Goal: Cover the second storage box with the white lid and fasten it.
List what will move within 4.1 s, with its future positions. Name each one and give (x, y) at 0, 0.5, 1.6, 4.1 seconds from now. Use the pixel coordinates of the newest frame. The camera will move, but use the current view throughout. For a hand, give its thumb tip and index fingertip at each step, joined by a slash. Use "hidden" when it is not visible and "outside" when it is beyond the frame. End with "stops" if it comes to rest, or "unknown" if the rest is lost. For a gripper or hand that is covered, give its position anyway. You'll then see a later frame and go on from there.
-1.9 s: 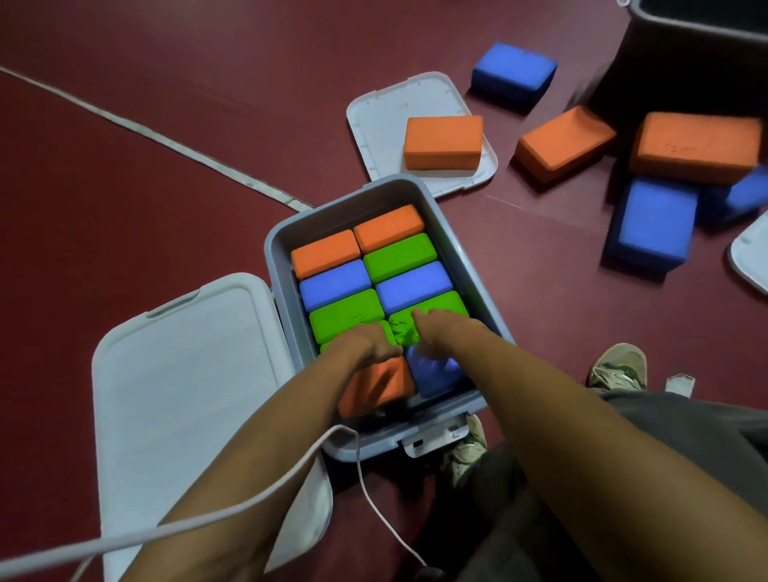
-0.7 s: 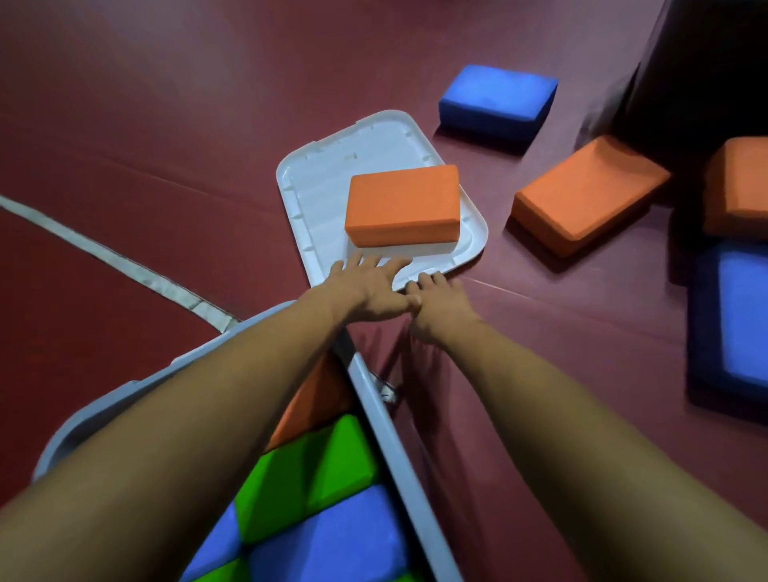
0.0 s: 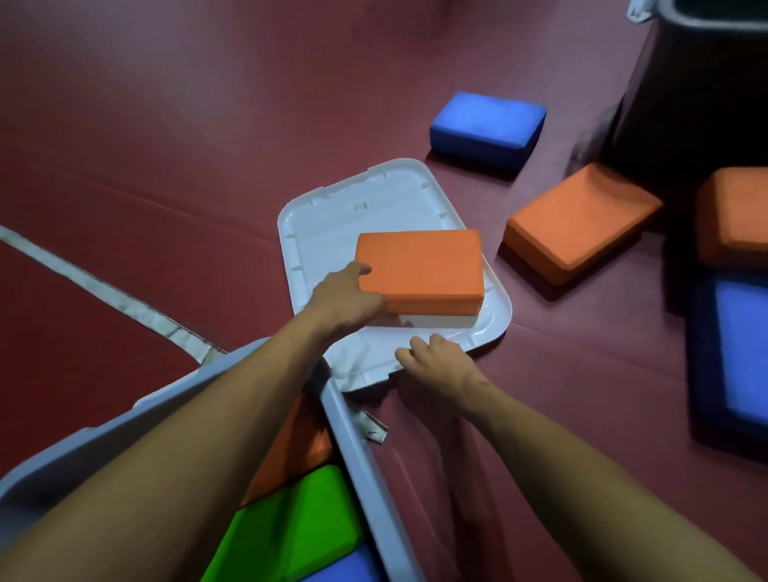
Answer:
white plastic lid: (390, 274) (412, 223) (544, 239) hidden
orange sponge block: (420, 271) (550, 271) outside outside
left hand: (380, 296)/(370, 261) (541, 327)/(510, 295) unknown
right hand: (444, 381)/(431, 371) (553, 383)/(522, 361) unknown

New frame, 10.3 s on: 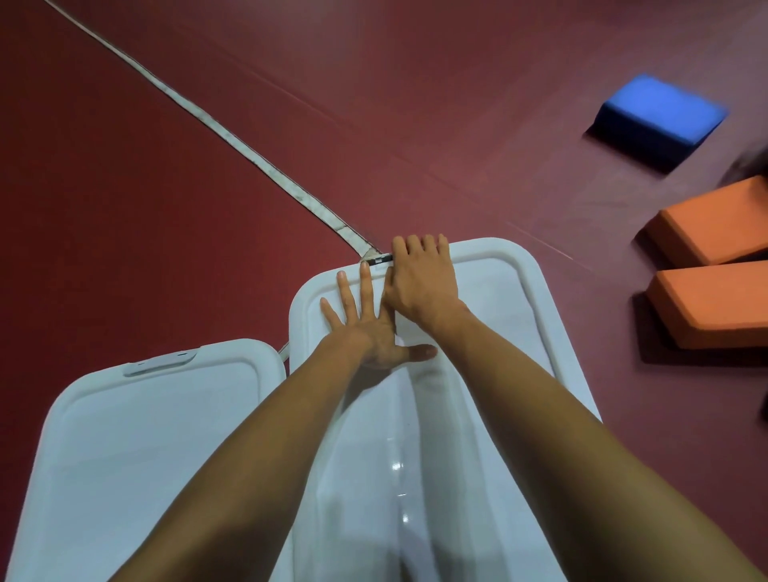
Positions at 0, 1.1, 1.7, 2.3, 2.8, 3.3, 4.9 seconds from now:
white plastic lid: (438, 422) (437, 430) (433, 433) (445, 412) (443, 410) (439, 404) (438, 383)
gray storage box filled with blocks: hidden hidden hidden (444, 436) (437, 432) (435, 422) (427, 406)
left hand: (435, 348)/(387, 277) (433, 350)/(384, 273) (428, 343)/(387, 289) (476, 518)/(427, 415) (482, 516)/(428, 421) (554, 525)/(507, 429) unknown
right hand: (390, 271)/(396, 252) (396, 281)/(401, 263) (418, 375)/(434, 314) (560, 454)/(610, 459) (575, 462)/(588, 472) (592, 470)/(596, 476) (573, 449)/(640, 426)

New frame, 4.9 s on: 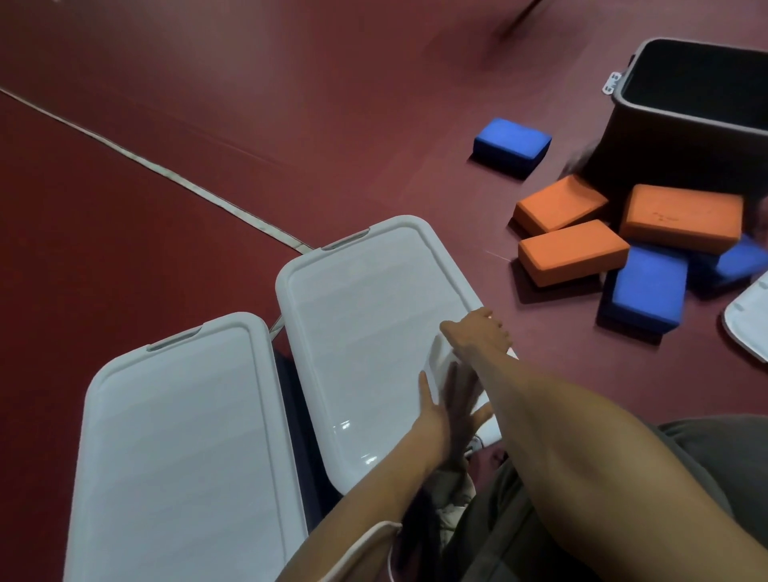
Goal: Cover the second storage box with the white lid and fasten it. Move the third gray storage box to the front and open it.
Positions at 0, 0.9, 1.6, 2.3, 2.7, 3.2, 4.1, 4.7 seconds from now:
white plastic lid: (386, 346) (314, 252) (316, 249) (316, 249) (316, 249) (316, 249) (316, 249) hidden
gray storage box filled with blocks: (386, 378) (316, 316) (322, 280) (322, 280) (322, 280) (322, 280) (322, 280) hidden
orange sponge block: (574, 252) (574, 252) (574, 252) (574, 252) (574, 252) (573, 259) (638, 194) (743, 120)
orange sponge block with dark marks: (682, 217) (682, 217) (682, 217) (682, 217) (682, 217) (676, 218) (705, 221) outside
right hand: (448, 329)/(489, 314) (411, 325)/(418, 286) (536, 261)/(540, 210) (645, 296)/(666, 289) (678, 247)/(708, 250) (692, 209)/(687, 249) (740, 193)/(746, 225) outside

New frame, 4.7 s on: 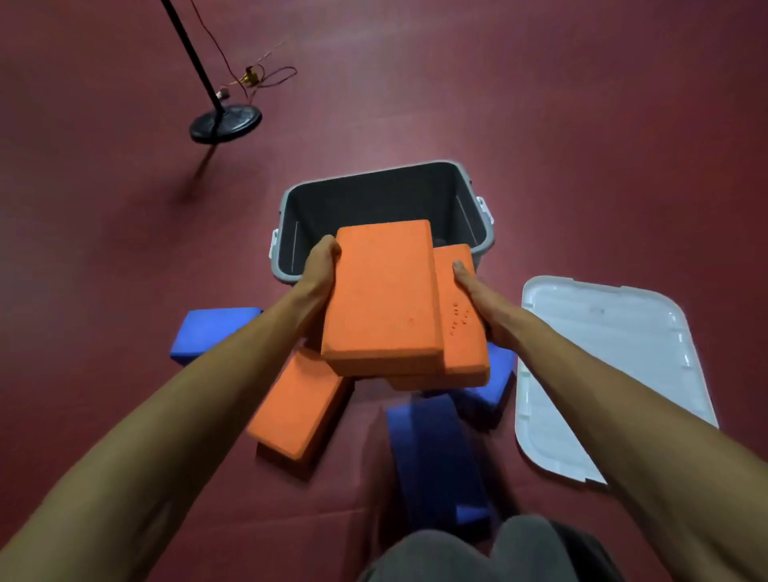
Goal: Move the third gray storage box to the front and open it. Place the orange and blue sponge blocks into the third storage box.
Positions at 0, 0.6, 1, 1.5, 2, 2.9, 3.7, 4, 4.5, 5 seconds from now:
orange sponge block: (383, 296) (357, 223) (355, 219) (331, 196) (340, 190) (339, 242) (346, 264) stops
orange sponge block with dark marks: (456, 319) (410, 226) (386, 275) (358, 270) (359, 257) (395, 254) (396, 266) (395, 269) stops
left hand: (344, 246)/(340, 258) (324, 183)/(337, 202) (320, 185)/(335, 218) (320, 166)/(321, 207) (323, 167)/(324, 194) (336, 226)/(312, 237) (333, 250)/(319, 252) (352, 278)/(344, 253) (338, 294)/(358, 254) (361, 299)/(359, 255)
right hand: (447, 262)/(447, 290) (392, 172)/(393, 221) (383, 161)/(372, 199) (356, 186)/(357, 198) (357, 205)/(361, 210) (395, 235)/(409, 242) (404, 247)/(416, 249) (404, 252)/(415, 254) (391, 264)/(411, 255) (390, 264)/(410, 255)

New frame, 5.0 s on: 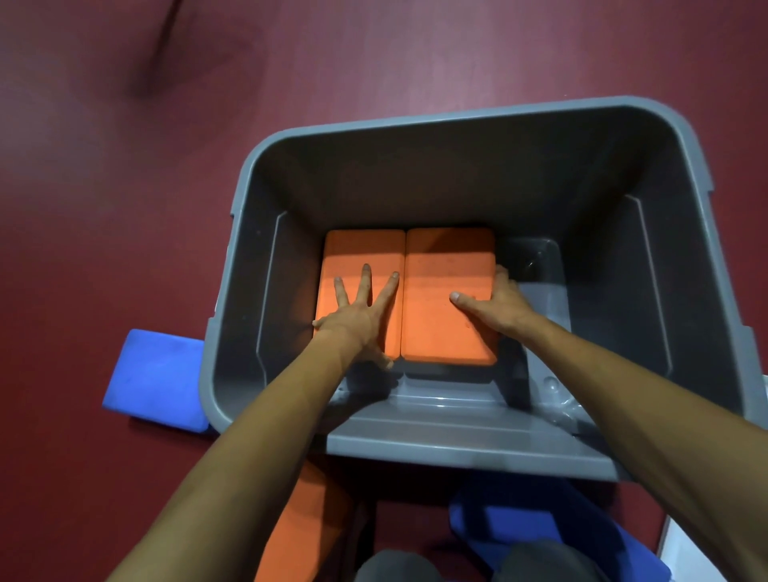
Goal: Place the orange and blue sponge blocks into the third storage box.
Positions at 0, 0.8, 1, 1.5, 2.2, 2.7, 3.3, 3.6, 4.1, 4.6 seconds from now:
orange sponge block: (360, 295) (361, 294) (361, 293) (384, 303) (378, 337) (339, 338) (358, 356) (348, 355) (332, 353) (315, 350)
orange sponge block with dark marks: (449, 295) (449, 294) (452, 298) (508, 291) (455, 304) (412, 307) (358, 280) (354, 282) (350, 280) (348, 275)
left hand: (390, 370)/(396, 276) (409, 364)/(397, 276) (416, 349)/(390, 271) (408, 352)/(388, 263) (376, 305)/(368, 305) (410, 294)/(379, 304) (363, 292)/(356, 237) (383, 300)/(382, 239) (395, 319)/(405, 261) (404, 324)/(401, 262)
right hand: (450, 296)/(490, 267) (447, 294)/(487, 267) (456, 302)/(495, 277) (509, 293)/(537, 254) (459, 285)/(490, 287) (423, 288)/(440, 303) (361, 264)/(393, 266) (376, 282)/(390, 265) (374, 292)/(395, 268) (387, 291)/(403, 262)

